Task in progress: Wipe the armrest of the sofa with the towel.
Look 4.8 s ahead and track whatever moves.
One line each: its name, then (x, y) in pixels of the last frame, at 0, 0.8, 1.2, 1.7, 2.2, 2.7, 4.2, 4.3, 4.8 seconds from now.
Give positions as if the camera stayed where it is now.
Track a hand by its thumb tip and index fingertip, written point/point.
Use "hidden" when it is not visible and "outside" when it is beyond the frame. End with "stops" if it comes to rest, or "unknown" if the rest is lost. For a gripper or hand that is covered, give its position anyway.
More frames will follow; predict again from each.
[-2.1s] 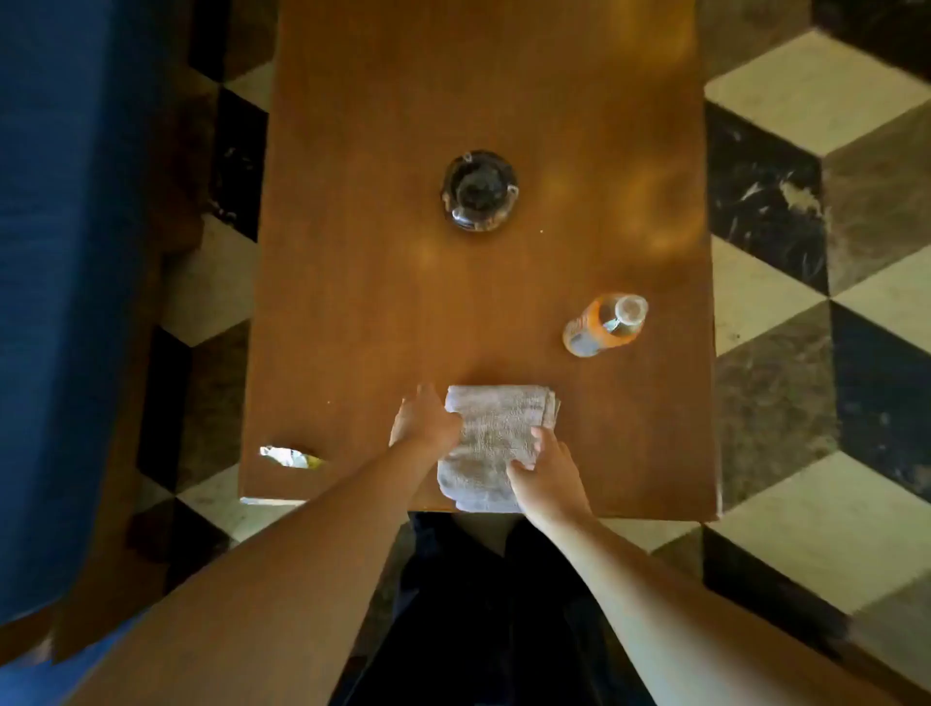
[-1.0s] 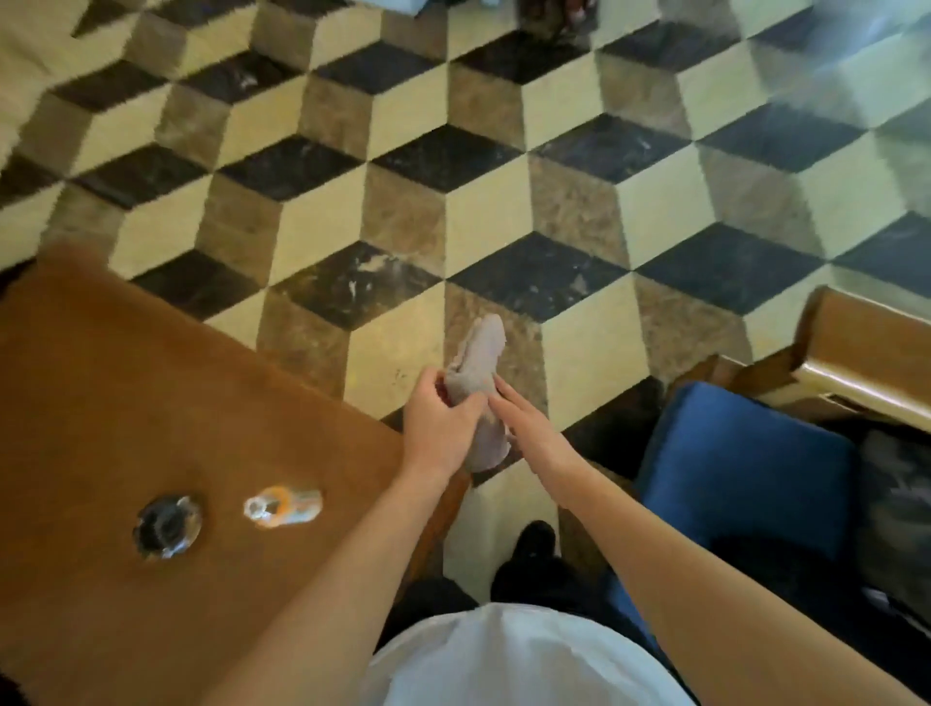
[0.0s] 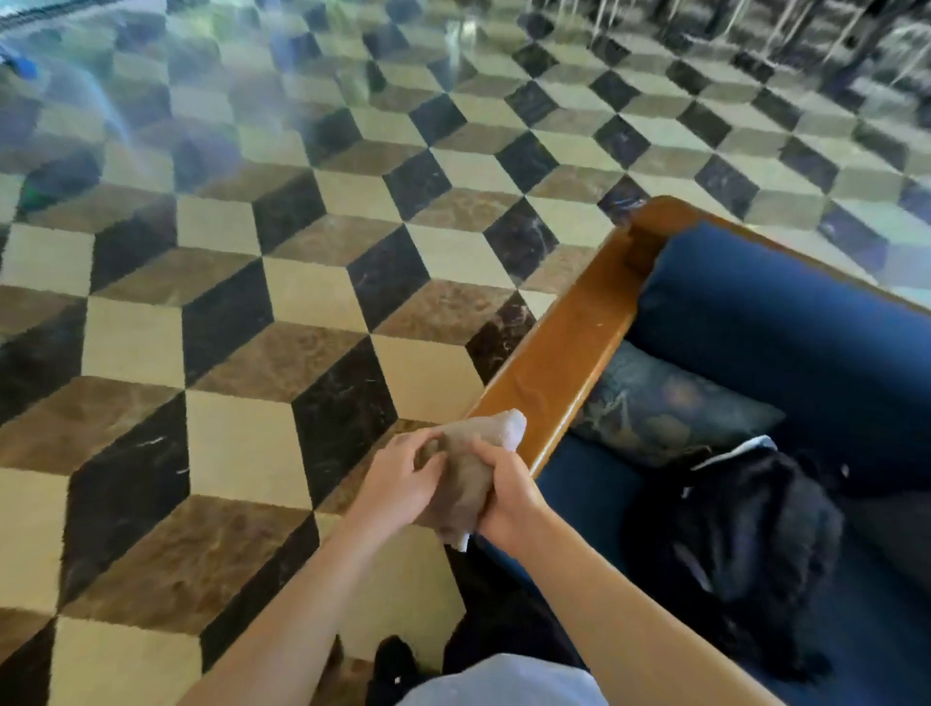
folded grey towel: (468, 469) (536, 308) (519, 338) (474, 343) (442, 409) (496, 428) (529, 381) (529, 397) (493, 444)
left hand: (445, 450)/(443, 430) (536, 282)/(536, 289) (533, 323)/(543, 331) (499, 335)/(508, 346) (519, 355)/(552, 363) (552, 366)/(571, 376) (551, 354)/(567, 364) stops
right hand: (466, 440)/(455, 461) (562, 287)/(559, 310) (534, 325)/(530, 344) (477, 337)/(478, 339) (465, 406)/(451, 409) (514, 418)/(511, 455) (512, 363)/(542, 360) (512, 376)/(544, 379) (504, 432)/(505, 469)

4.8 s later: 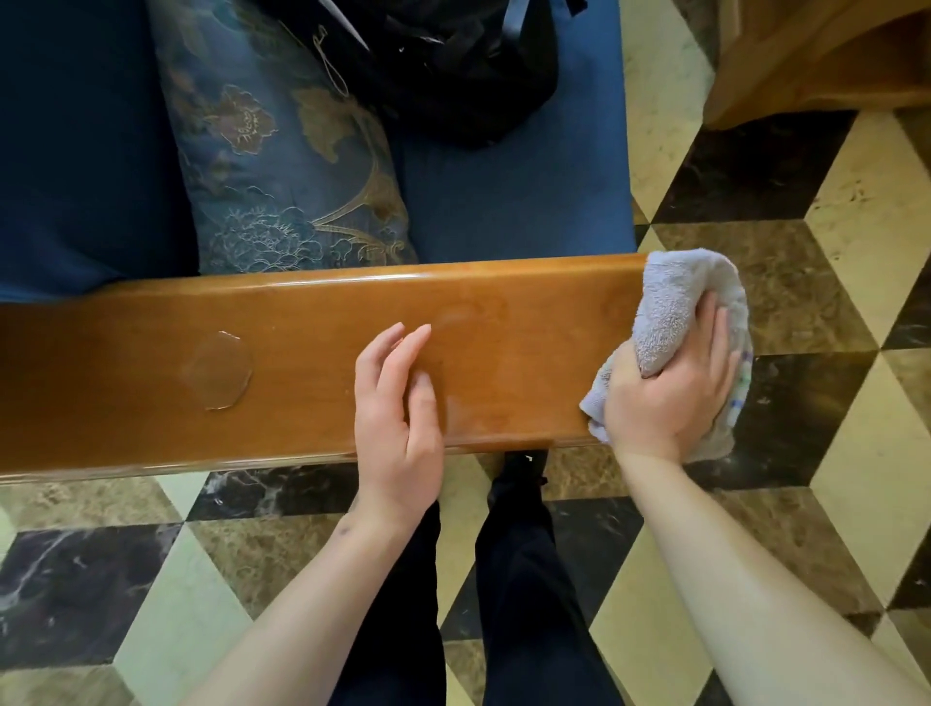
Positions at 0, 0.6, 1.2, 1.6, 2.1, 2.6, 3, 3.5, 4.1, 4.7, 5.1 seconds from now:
folded grey towel: (676, 349) (470, 334) (405, 331) (425, 336) (668, 340) (579, 356) (404, 354) (520, 384) (683, 340) (347, 355) (198, 364)
left hand: (415, 372)/(423, 330) (300, 386)/(300, 332) (229, 362)/(248, 340) (253, 367)/(288, 348) (331, 332)/(372, 304) (317, 371)/(315, 321) (276, 410)/(244, 357) (474, 402)/(458, 340) (463, 389)/(428, 335) (41, 432)/outside outside
right hand: (642, 347)/(704, 299) (400, 340)/(457, 273) (360, 392)/(359, 312) (381, 399)/(375, 324) (614, 378)/(645, 292) (528, 329)/(606, 311) (362, 426)/(353, 346) (521, 451)/(469, 402) (642, 337)/(708, 296) (287, 361)/(349, 308) (125, 382)/(197, 324)

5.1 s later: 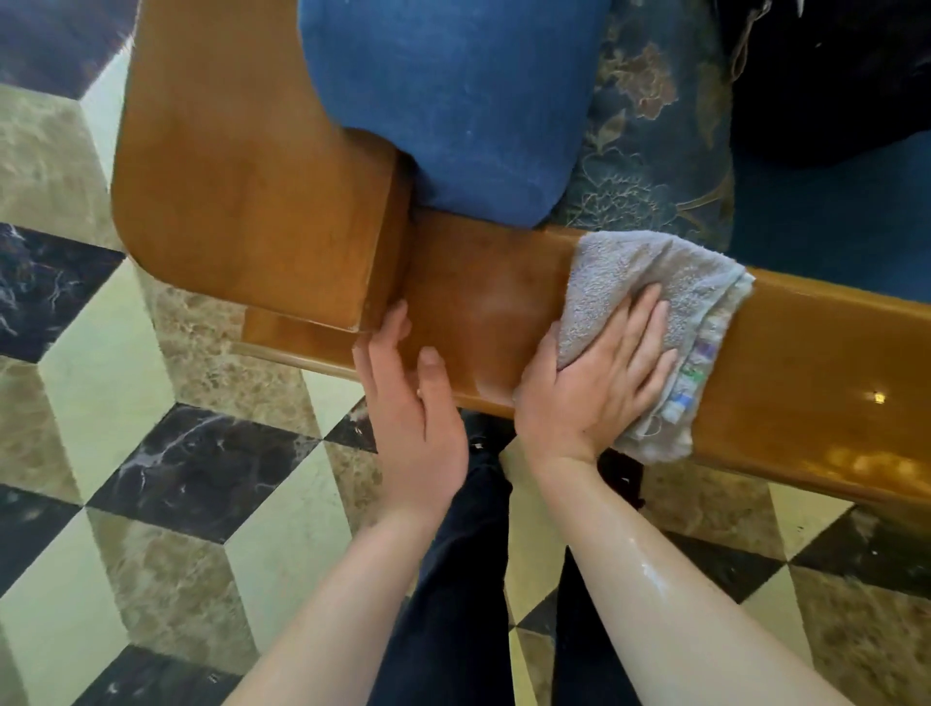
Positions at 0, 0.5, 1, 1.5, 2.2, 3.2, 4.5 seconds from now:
folded grey towel: (647, 335) (528, 316) (538, 342) (891, 363) outside (546, 318) outside
left hand: (419, 346)/(402, 300) (402, 368)/(387, 322) (534, 392)/(524, 336) (888, 402)/(881, 349) (861, 410)/(825, 345) (474, 389)/(445, 330) (746, 398)/(698, 328)
right hand: (560, 330)/(642, 292) (458, 364)/(496, 282) (543, 425)/(518, 399) (824, 435)/(805, 358) outside (520, 390)/(496, 326) outside

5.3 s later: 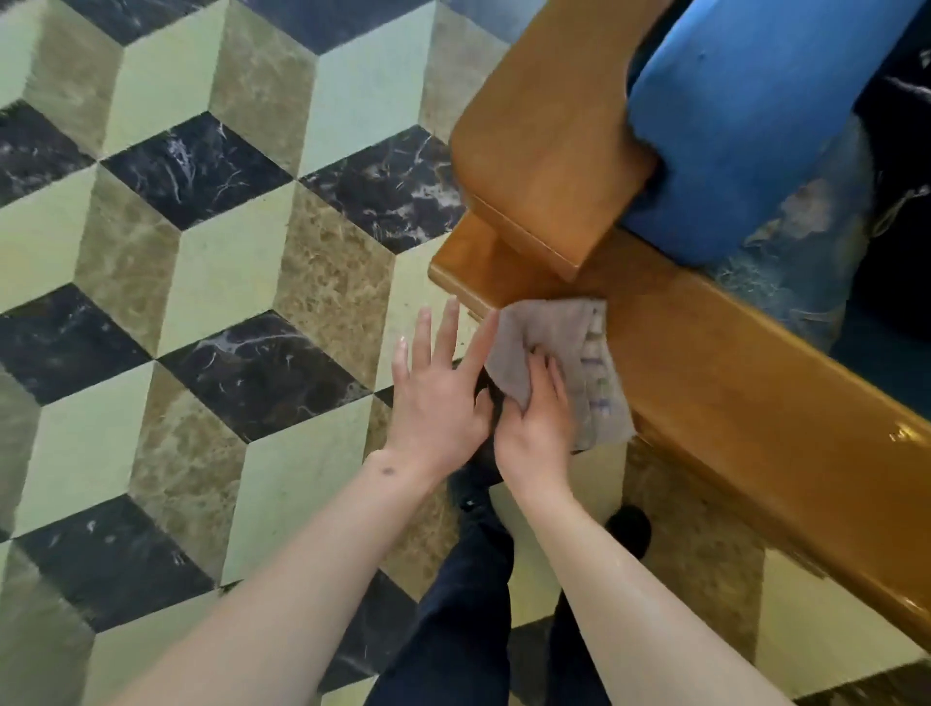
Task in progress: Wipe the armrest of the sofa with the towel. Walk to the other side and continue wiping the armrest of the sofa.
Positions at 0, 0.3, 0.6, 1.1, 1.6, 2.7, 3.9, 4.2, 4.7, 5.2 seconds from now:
folded grey towel: (560, 370) (406, 326) outside outside outside outside outside outside outside outside
left hand: (479, 393)/(486, 315) (343, 327)/(335, 227) (66, 74)/outside outside outside outside outside outside outside outside
right hand: (520, 382)/(538, 343) (408, 313)/(394, 305) outside outside outside outside outside outside outside outside

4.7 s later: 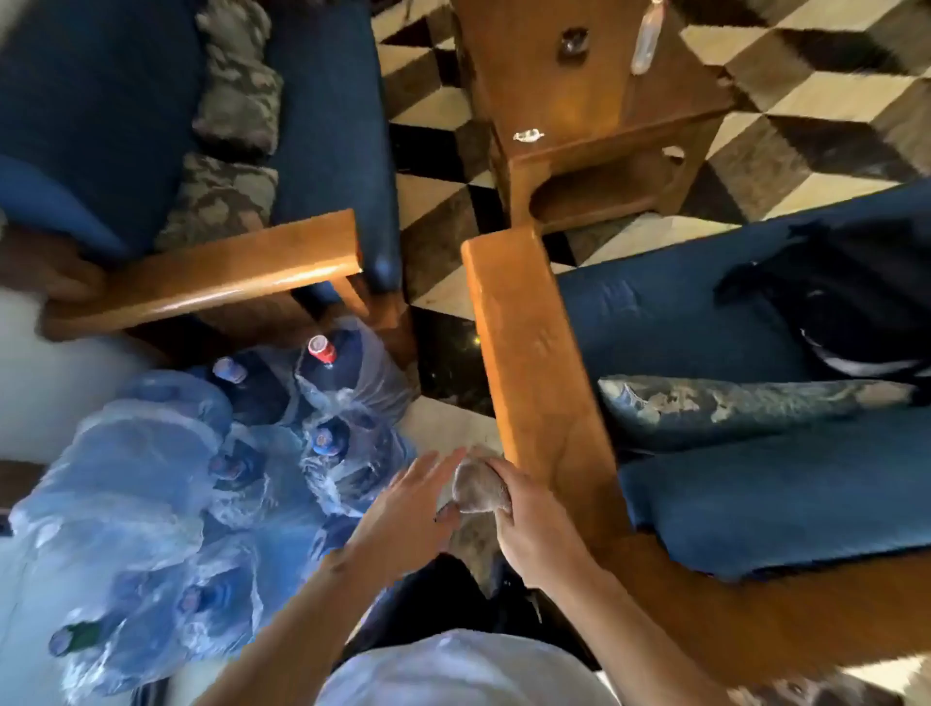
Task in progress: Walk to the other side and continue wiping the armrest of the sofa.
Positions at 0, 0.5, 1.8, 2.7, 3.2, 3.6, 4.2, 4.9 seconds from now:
folded grey towel: (477, 491) (598, 481) (565, 478) (547, 394) (548, 445) (570, 490) (543, 360) (529, 268)
left hand: (453, 504)/(463, 444) (535, 433)/(570, 406) (523, 405)/(552, 398) (515, 352)/(548, 346) (540, 414)/(561, 412) (538, 404)/(565, 396) (513, 267)/(527, 257) (490, 220)/(496, 216)
right hand: (500, 500)/(481, 457) (607, 484)/(623, 458) (559, 440)/(600, 468) (502, 374)/(536, 359) (504, 430)/(532, 408) (542, 457)/(584, 463) (537, 330)/(568, 349) (509, 243)/(543, 246)

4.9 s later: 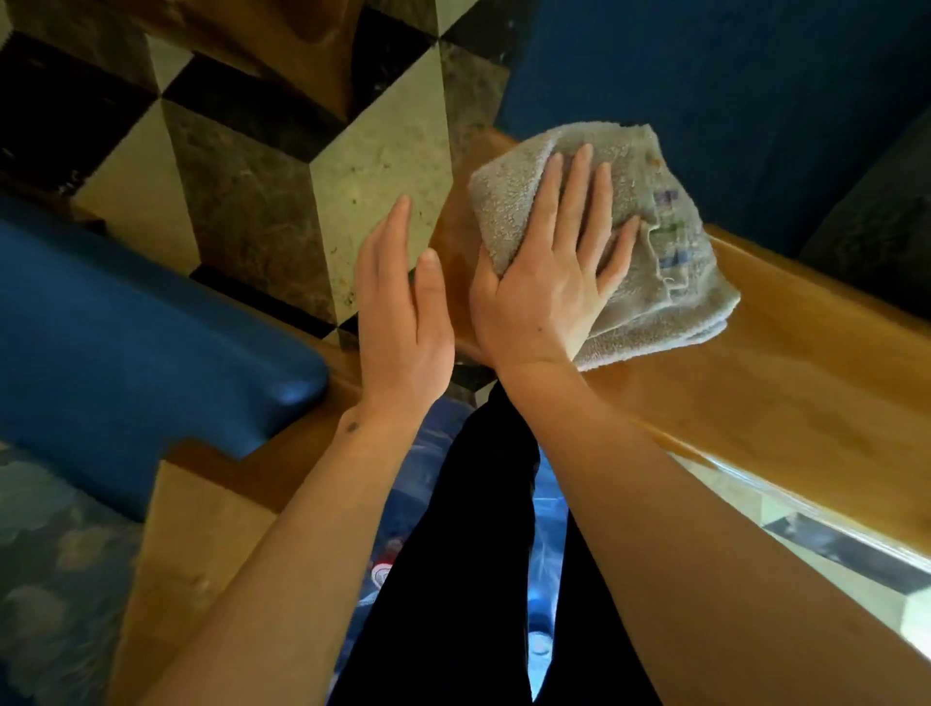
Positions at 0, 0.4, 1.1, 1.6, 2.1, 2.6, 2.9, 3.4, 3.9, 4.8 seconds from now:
folded grey towel: (604, 245) (537, 287) (930, 453) outside outside (713, 323) (553, 229) (457, 349) (91, 575) outside
left hand: (426, 253)/(404, 208) (447, 271)/(433, 223) (760, 373)/(759, 317) (888, 407)/(885, 341) (608, 345)/(621, 287) (430, 281)/(404, 236) (370, 279)/(354, 243) (301, 363)/(300, 318) outside (194, 677)/(214, 669)
right hand: (496, 232)/(567, 159) (491, 389)/(441, 329) (844, 511)/(838, 438) outside (828, 401)/outside (615, 288)/(714, 245) (459, 263)/(485, 180) (414, 383)/(386, 391) (69, 519)/outside outside

